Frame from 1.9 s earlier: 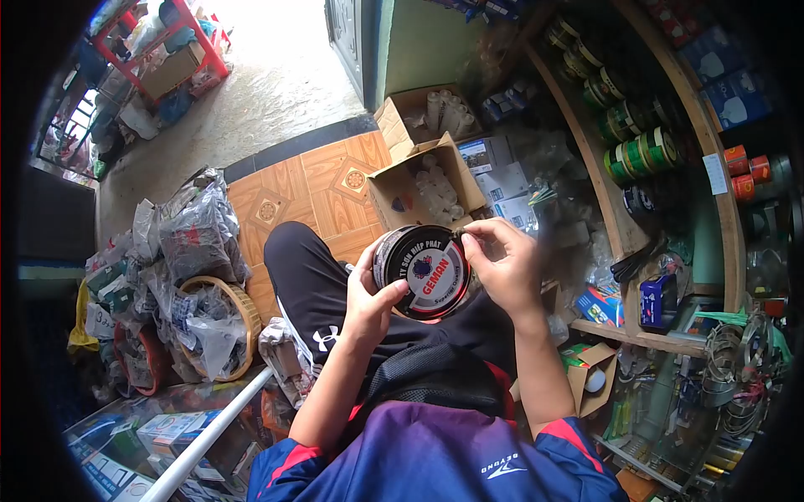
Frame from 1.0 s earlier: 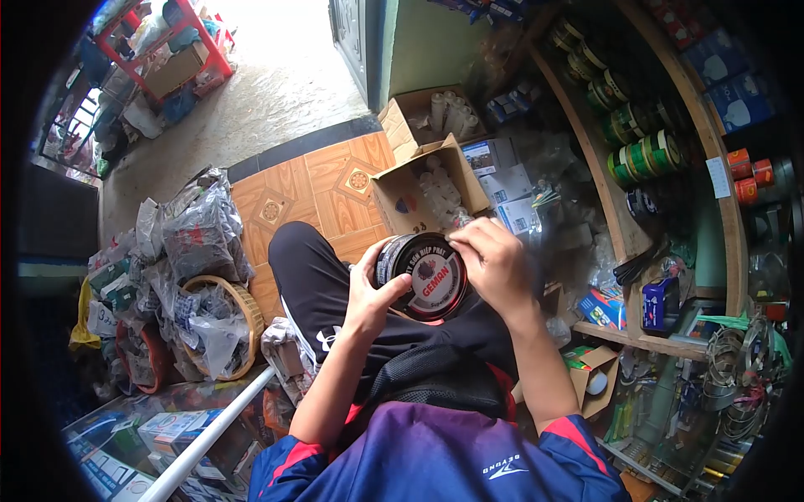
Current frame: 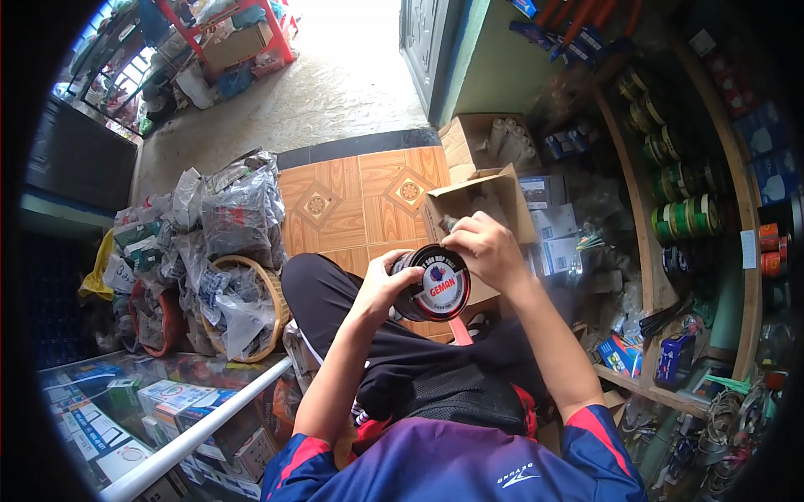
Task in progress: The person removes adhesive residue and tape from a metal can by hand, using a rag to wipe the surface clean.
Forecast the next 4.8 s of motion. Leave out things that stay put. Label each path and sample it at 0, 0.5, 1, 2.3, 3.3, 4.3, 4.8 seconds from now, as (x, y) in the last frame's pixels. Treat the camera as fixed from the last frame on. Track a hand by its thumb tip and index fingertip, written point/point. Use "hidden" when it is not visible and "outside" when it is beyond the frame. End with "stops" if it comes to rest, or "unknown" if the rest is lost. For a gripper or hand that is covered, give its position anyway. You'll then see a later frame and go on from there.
left hand: (421, 269)/(421, 256) (412, 265)/(415, 252) (414, 265)/(414, 251) (402, 283)/(403, 263) (414, 277)/(410, 269) (413, 268)/(410, 266) (412, 266)/(407, 262)
right hand: (454, 245)/(450, 245) (426, 246)/(416, 245) (448, 241)/(440, 239) (442, 256)/(441, 247) (440, 258)/(436, 251) (430, 252)/(428, 250) (436, 249)/(431, 244)

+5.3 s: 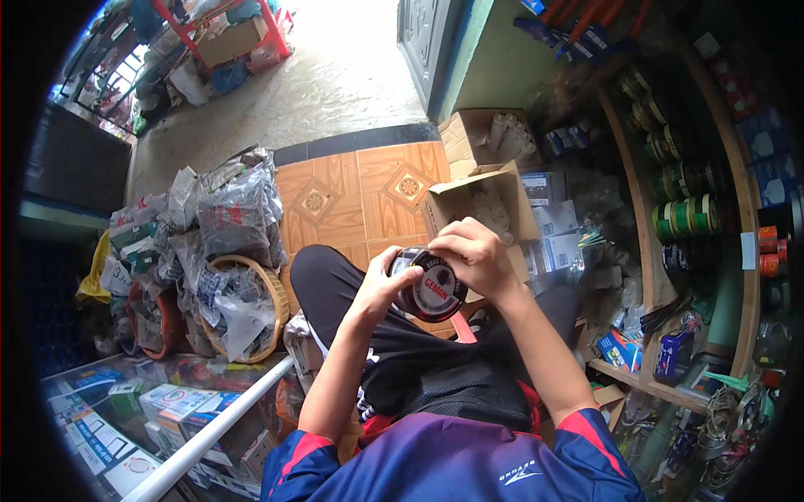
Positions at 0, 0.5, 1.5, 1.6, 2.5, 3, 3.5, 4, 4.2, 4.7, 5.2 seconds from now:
black Geman metal can: (428, 285) (426, 269) (427, 273) (425, 273) (431, 283) (427, 285) (417, 273) (411, 258) (409, 253) (410, 254) (421, 256)
patterned rag: (469, 249) (486, 274) hidden hidden (438, 212) (459, 211) (427, 214) (486, 264) (486, 265) (488, 267) (480, 217)
left hand: (420, 269)/(417, 258) (410, 259)/(409, 245) (420, 292)/(399, 228) (420, 293)/(398, 228) (423, 281)/(420, 241) (421, 277)/(423, 247) (413, 271)/(409, 237) (406, 263)/(390, 221) (411, 259)/(393, 219) (419, 268)/(405, 223) (406, 260)/(391, 224)
right hand: (440, 252)/(436, 247) (477, 251)/(477, 246) (455, 242)/(457, 236) (453, 238)/(456, 233) (446, 245)/(440, 241) (423, 255)/(416, 254) (436, 235)/(430, 232) (478, 231)/(480, 227) (420, 240)/(425, 229) (413, 233)/(409, 209) (501, 195)/(496, 210)

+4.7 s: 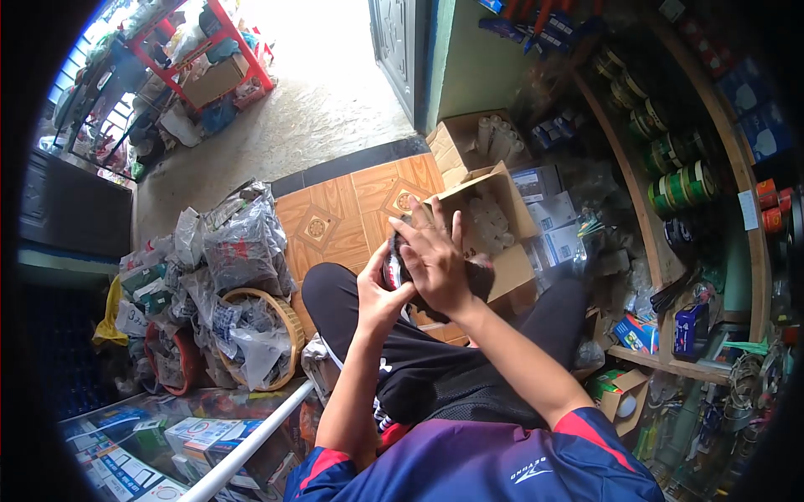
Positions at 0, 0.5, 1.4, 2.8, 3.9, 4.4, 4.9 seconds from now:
black Geman metal can: (404, 267) (415, 268) (466, 291) (469, 302) (463, 287) (467, 228) (440, 227)
patterned rag: (479, 270) (471, 222) (510, 260) (518, 257) (511, 292) (484, 242) (462, 250)
left hand: (414, 280)/(396, 238) (399, 273)/(383, 241) (452, 295)/(434, 252) (444, 292)/(453, 259) (433, 278)/(446, 262) (367, 218)/(354, 198) (361, 217)/(397, 193)
right hand: (402, 247)/(395, 225) (488, 198)/(487, 213) (510, 282)/(508, 273) (546, 271)/(549, 241) (515, 265)/(508, 243) (448, 253)/(479, 231) (439, 262)/(455, 219)

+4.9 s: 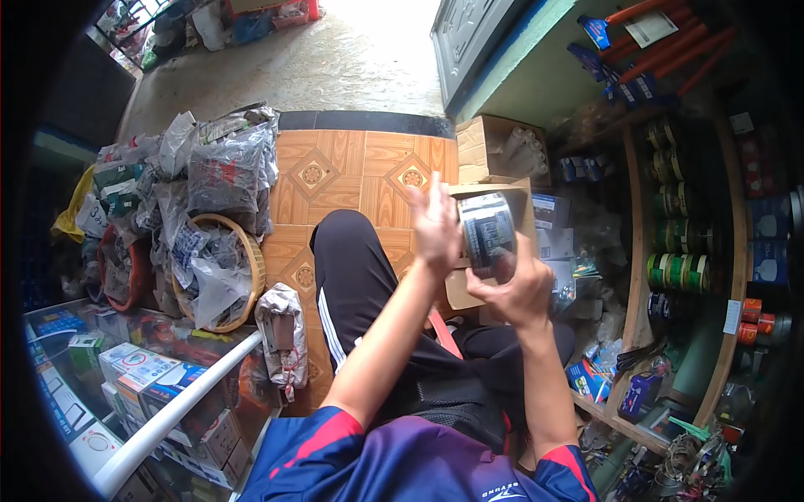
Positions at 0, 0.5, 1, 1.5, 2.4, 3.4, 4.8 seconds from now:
black Geman metal can: (487, 233) (492, 234) (465, 251) (498, 273) (528, 306) (657, 348) (688, 319)
patterned rag: (502, 265) (492, 292) (482, 316) (473, 338) (506, 357) (630, 377) (642, 354)
left hand: (399, 188)/(436, 175) (361, 195)/(396, 184) (391, 186)/(431, 174) (411, 192)/(433, 219) (505, 272)/(509, 255) (649, 341)/(642, 321) (495, 307)/(488, 287)
right hand: (472, 268)/(507, 231) (474, 266)/(512, 222) (457, 287)/(487, 239) (524, 297)/(519, 271) (558, 328)/(534, 292) (649, 363)/(661, 353) (689, 323)/(694, 330)

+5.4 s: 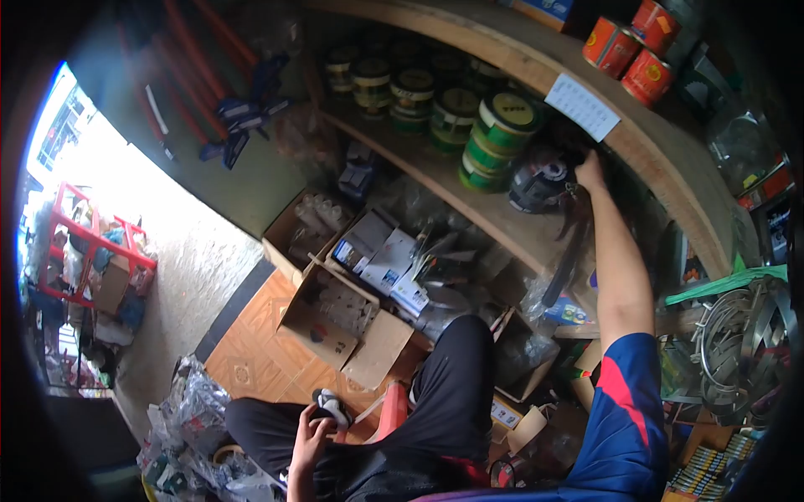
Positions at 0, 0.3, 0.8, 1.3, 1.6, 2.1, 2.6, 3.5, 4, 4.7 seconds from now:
black Geman metal can: (568, 148) (582, 161) (584, 210) (300, 418) (285, 420) (244, 426) (229, 388) (272, 353) (275, 351) (278, 349)
patterned rag: (568, 211) (557, 216) (547, 315) (344, 469) (354, 451) (380, 437) hidden hidden hidden hidden
left hand: (325, 420)/(316, 404) (313, 425)/(304, 408) (327, 421)/(325, 396) (252, 422)/(284, 383) (244, 425)/(273, 394) (213, 437)/(229, 405) (201, 386)/(227, 359) (247, 354)/(274, 337) (250, 351)/(277, 337) (253, 350)/(279, 337)
right hand: (579, 161)/(580, 142) (577, 161)/(591, 148) (578, 251)/(601, 227) (325, 449)/(320, 415) (332, 438)/(332, 412) (364, 397)/(364, 402) (397, 401)/(402, 401) unknown

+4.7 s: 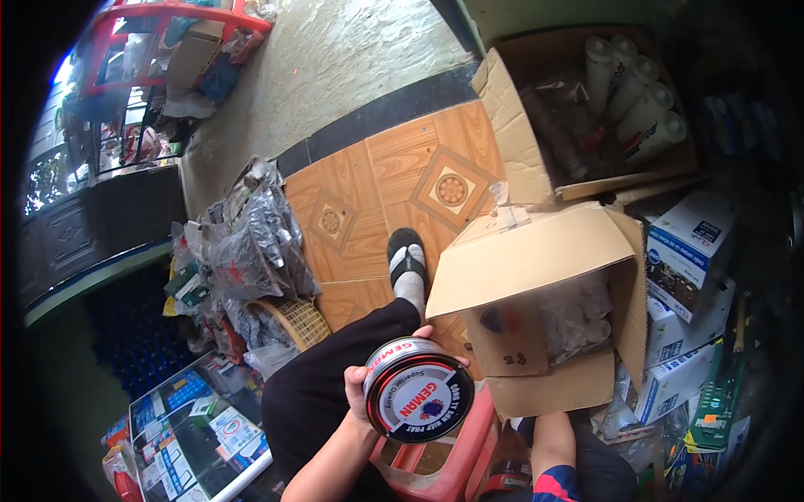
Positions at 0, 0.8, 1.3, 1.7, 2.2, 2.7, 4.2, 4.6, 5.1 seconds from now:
black Geman metal can: (418, 390) (424, 391) (414, 421) (352, 494) outside outside outside outside outside
patterned rag: hidden hidden hidden (524, 500) outside outside hidden hidden hidden
left hand: (356, 368)/(432, 329) (366, 365)/(438, 328) (352, 401)/(438, 357) (284, 493)/(370, 461) outside outside outside outside outside

